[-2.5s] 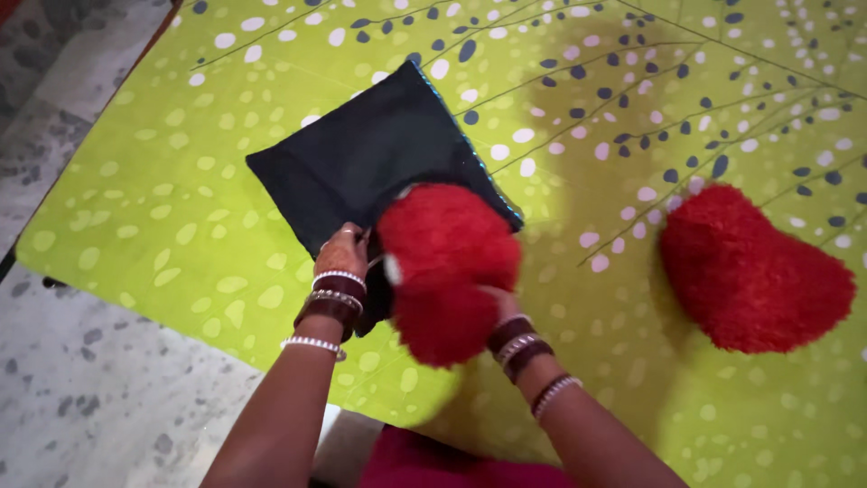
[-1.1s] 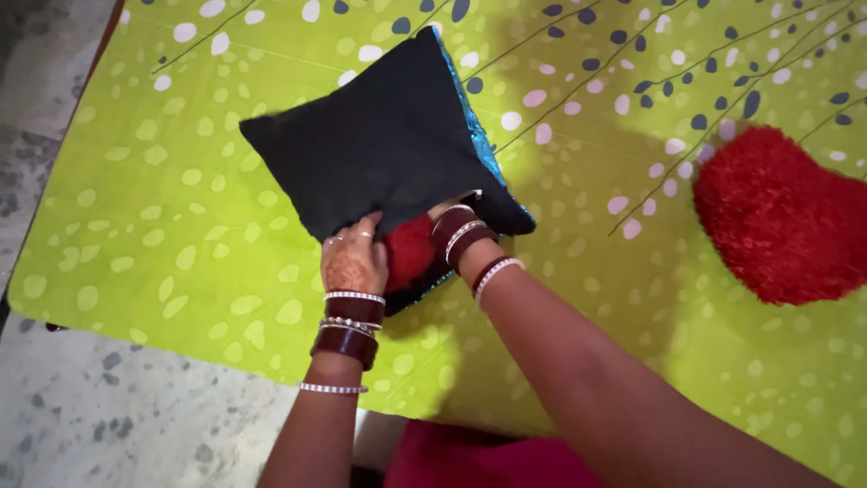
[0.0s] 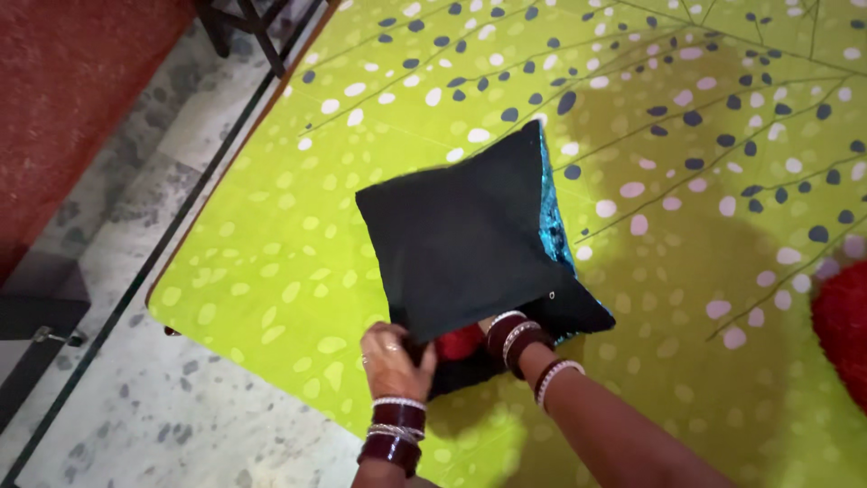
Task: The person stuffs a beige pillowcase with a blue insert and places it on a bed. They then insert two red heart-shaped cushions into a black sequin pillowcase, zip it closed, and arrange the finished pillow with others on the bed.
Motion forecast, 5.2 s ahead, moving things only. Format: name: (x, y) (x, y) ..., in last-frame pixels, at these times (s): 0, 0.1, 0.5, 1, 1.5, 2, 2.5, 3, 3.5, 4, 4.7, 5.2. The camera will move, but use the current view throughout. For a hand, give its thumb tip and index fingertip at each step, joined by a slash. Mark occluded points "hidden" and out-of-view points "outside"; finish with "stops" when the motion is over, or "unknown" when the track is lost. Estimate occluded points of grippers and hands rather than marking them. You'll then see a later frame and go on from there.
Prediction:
black pillowcase with blue sequins: (467, 255) (466, 254) (466, 241) (464, 272) (473, 295) (438, 287) (410, 283) stops
red fluffy heart cushion: (458, 339) (458, 334) (437, 304) (491, 312) (462, 327) (434, 340) (381, 314) (381, 314) (381, 314) (381, 314) (381, 314) hidden
red fluffy heart cushion: (847, 332) (847, 332) (847, 332) (847, 332) (847, 332) (847, 332) (813, 334) (752, 305) (600, 191) (578, 172) (562, 169) (547, 209)
left hand: (429, 351)/(409, 339) (448, 364)/(439, 349) (469, 351)/(441, 321) (488, 347)/(475, 329) (472, 378)/(471, 373) (548, 356)/(537, 355) (753, 346)/(749, 348) (788, 341)/(732, 336) (655, 265)/(640, 241) (568, 260)/(574, 232) (553, 269)/(558, 239) (542, 307)/(540, 279)
right hand: (497, 345)/(497, 342) (492, 341)/(488, 330) (485, 309)/(491, 308) (501, 343)/(495, 325) (531, 328)/(535, 318) (591, 312)/(577, 309) outside/(860, 407) (819, 374)/(799, 357) (772, 311)/(743, 289) (803, 272)/(827, 242) (756, 298)/(744, 263) (702, 297)/(681, 274)

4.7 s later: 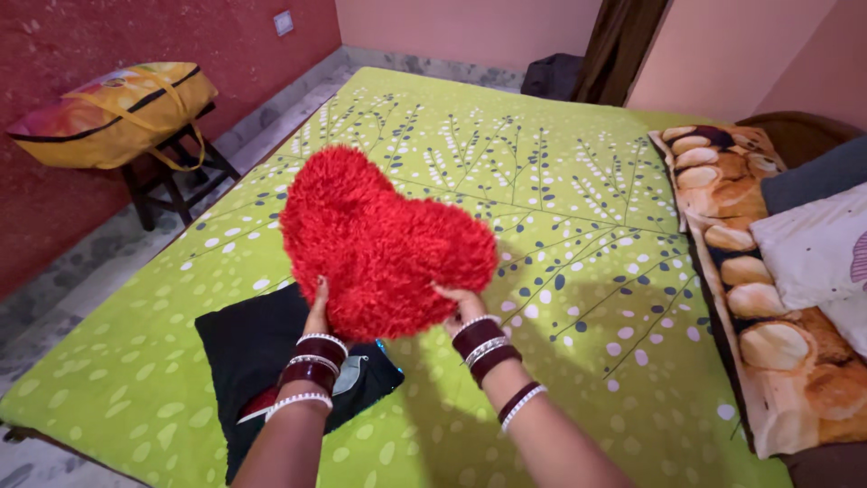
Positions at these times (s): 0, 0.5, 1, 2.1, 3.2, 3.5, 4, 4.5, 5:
black pillowcase with blue sequins: (287, 373) (287, 373) (307, 352) (315, 330) (293, 307) (273, 309) (276, 343) stops
red fluffy heart cushion: (383, 253) (380, 286) (422, 334) (396, 381) (352, 331) (337, 328) (372, 322) (379, 353) (382, 363)
left hand: (326, 278)/(344, 271) (322, 301)/(332, 295) (304, 380)/(307, 380) (311, 326)/(318, 338) (318, 367)/(313, 344) (303, 388)/(312, 382) (280, 384)/(276, 376) (300, 331)/(295, 328) (305, 310)/(318, 326)
right hand: (441, 285)/(439, 271) (442, 305)/(437, 297) (458, 326)/(462, 313) (433, 385)/(432, 371) (368, 357)/(367, 344) (356, 354)/(359, 345) (409, 306)/(408, 296) (418, 397)/(401, 383) (403, 365)/(403, 363)

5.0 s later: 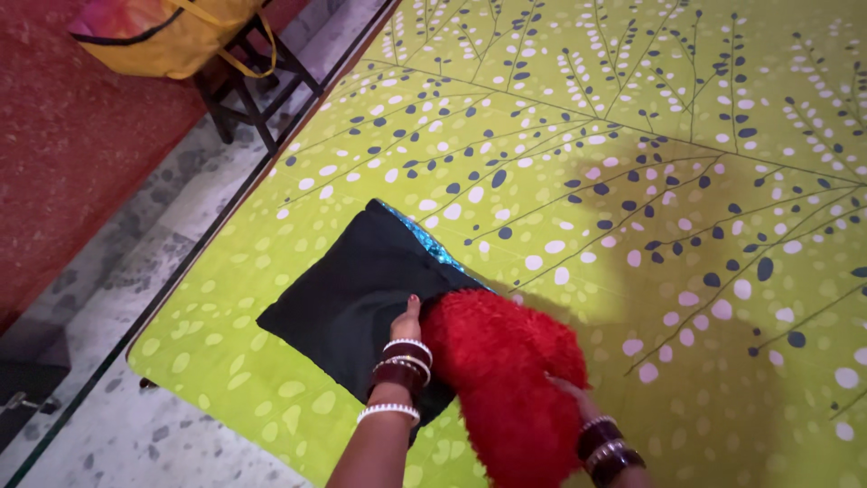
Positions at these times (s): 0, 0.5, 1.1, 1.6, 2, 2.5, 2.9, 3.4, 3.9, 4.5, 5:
black pillowcase with blue sequins: (375, 309) (391, 293) (369, 327) (373, 336) (392, 346) (377, 335) (386, 339) (395, 334) (382, 330) (370, 314) (363, 324)
red fluffy heart cushion: hidden hidden hidden hidden hidden (416, 392) (426, 419) (429, 393) (422, 325) (409, 326) hidden
red fluffy heart cushion: (512, 380) (475, 369) (478, 374) (540, 364) (596, 376) (583, 363) stops
left hand: (412, 295)/(423, 310) (431, 303)/(428, 331) (403, 308)/(410, 341) (427, 342)/(408, 338) (441, 368)/(428, 354) (326, 339)/(334, 339) (280, 334)/(268, 342) (281, 358)/(286, 367) (424, 449)/(407, 449) (393, 411)/(364, 394) (337, 389)/(274, 368)
right hand: (537, 383)/(532, 374) (482, 372)/(488, 357) (494, 389)/(497, 363) (582, 374)/(581, 347) (569, 372)/(568, 362) (425, 363)/(426, 361) (433, 371)/(434, 363) (427, 357)/(416, 361) (393, 335)/(382, 337) (361, 336)/(361, 333) (403, 329)/(404, 318)

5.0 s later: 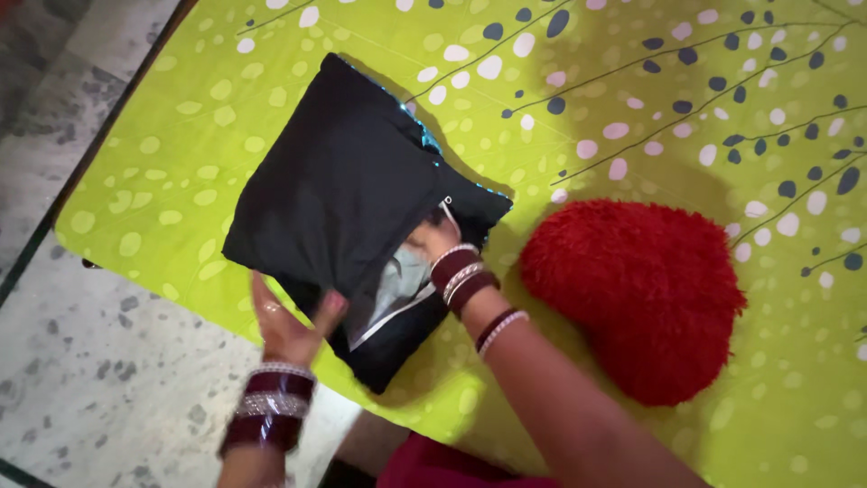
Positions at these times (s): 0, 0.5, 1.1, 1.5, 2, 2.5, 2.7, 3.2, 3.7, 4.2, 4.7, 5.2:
black pillowcase with blue sequins: (359, 217) (367, 196) (379, 187) (374, 165) (384, 177) (390, 162) (392, 176) (385, 206) (397, 246) (409, 236) (393, 186) (388, 193)
red fluffy heart cushion: (639, 291) (639, 291) (639, 291) (639, 291) (639, 291) (639, 291) (639, 291) (633, 310) (560, 111) (381, 220) (407, 297) (447, 367)
left hand: (334, 297)/(254, 274) (261, 227)/(234, 202) (426, 262)/(421, 251) (395, 208)/(377, 177) (401, 183)/(381, 161) (415, 195)/(395, 183) (439, 237)/(416, 233) (439, 302)/(432, 297) (442, 332)/(438, 317) (405, 301)/(395, 285) (371, 273)/(359, 239) (421, 240)/(408, 212)
right hand: (406, 220)/(406, 206) (412, 209)/(418, 194) (400, 193)/(400, 180) (418, 203)/(420, 190) (448, 219)/(449, 209) (452, 214)/(448, 213) (561, 215)/(555, 199) (670, 292)/(659, 273) (623, 168)/(613, 135) (495, 231)/(485, 178) (498, 222)/(479, 214) (456, 305)/(482, 254)

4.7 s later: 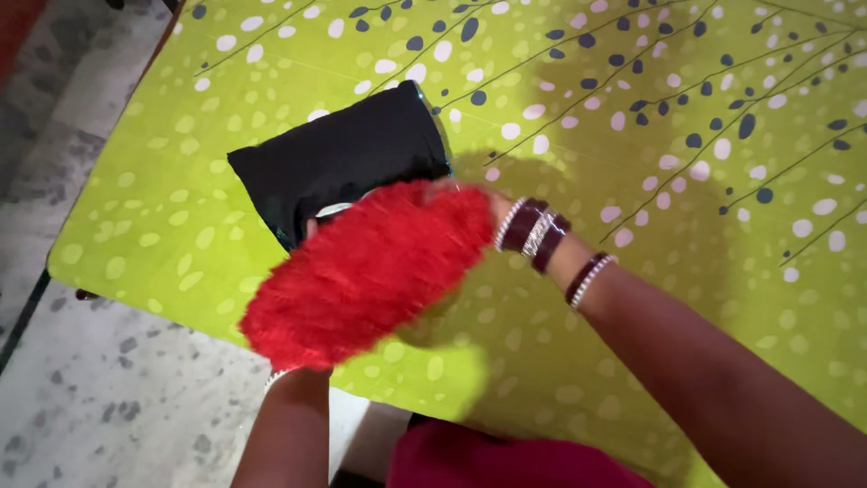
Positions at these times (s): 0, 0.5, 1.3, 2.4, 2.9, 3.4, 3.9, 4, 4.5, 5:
black pillowcase with blue sequins: (349, 183) (347, 192) (353, 180) (349, 167) (352, 163) (346, 156) (346, 163) (347, 162) (332, 145) (328, 154)
red fluffy heart cushion: (368, 274) (415, 338) (413, 282) (419, 231) (418, 218) (426, 224) (435, 213) (433, 212) (414, 202) (401, 222)
left hand: (338, 265)/(324, 237) (382, 231)/(369, 209) (358, 252)/(344, 258) (337, 231)/(346, 235) (367, 246)/(353, 229) (329, 216)/(316, 218) (346, 253)/(340, 241) (344, 251)/(338, 238) (327, 236)/(323, 230) (311, 261)/(299, 256)
right hand: (446, 200)/(429, 195) (419, 282)/(440, 236) (451, 212)/(468, 201) (413, 275)/(383, 238) (423, 224)/(409, 188) (403, 253)/(367, 225) (409, 216)/(405, 186) (410, 212)/(406, 181) (368, 239)/(369, 228) (388, 273)/(377, 229)

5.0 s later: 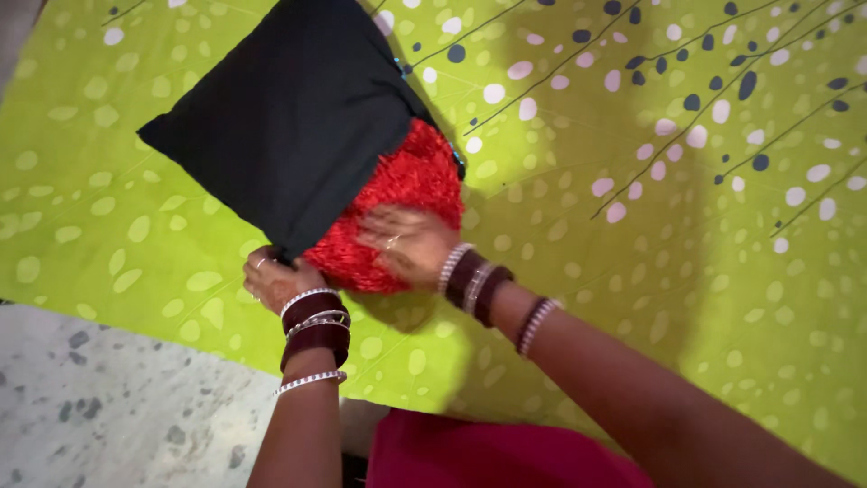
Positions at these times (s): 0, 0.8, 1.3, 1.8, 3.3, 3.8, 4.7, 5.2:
black pillowcase with blue sequins: (301, 129) (312, 148) (330, 177) (348, 231) (310, 192) (360, 214) (404, 223) (409, 223)
red fluffy heart cushion: (393, 210) (357, 206) (373, 214) (342, 222) (355, 234) (391, 239) (438, 261) (468, 270)
left hand: (289, 256)/(275, 251) (277, 251)/(288, 235) (368, 285)/(371, 264) (330, 275)/(330, 254) (425, 258)/(413, 233) (424, 325)/(410, 310) (400, 343)/(399, 323) (375, 366)/(374, 351)
right hand: (380, 268)/(364, 218) (386, 210)/(374, 203) (397, 229)/(391, 214) (397, 202)/(378, 202) (389, 257)/(377, 239) (386, 243)/(372, 223) (404, 307)/(382, 294) (391, 317)/(385, 300)

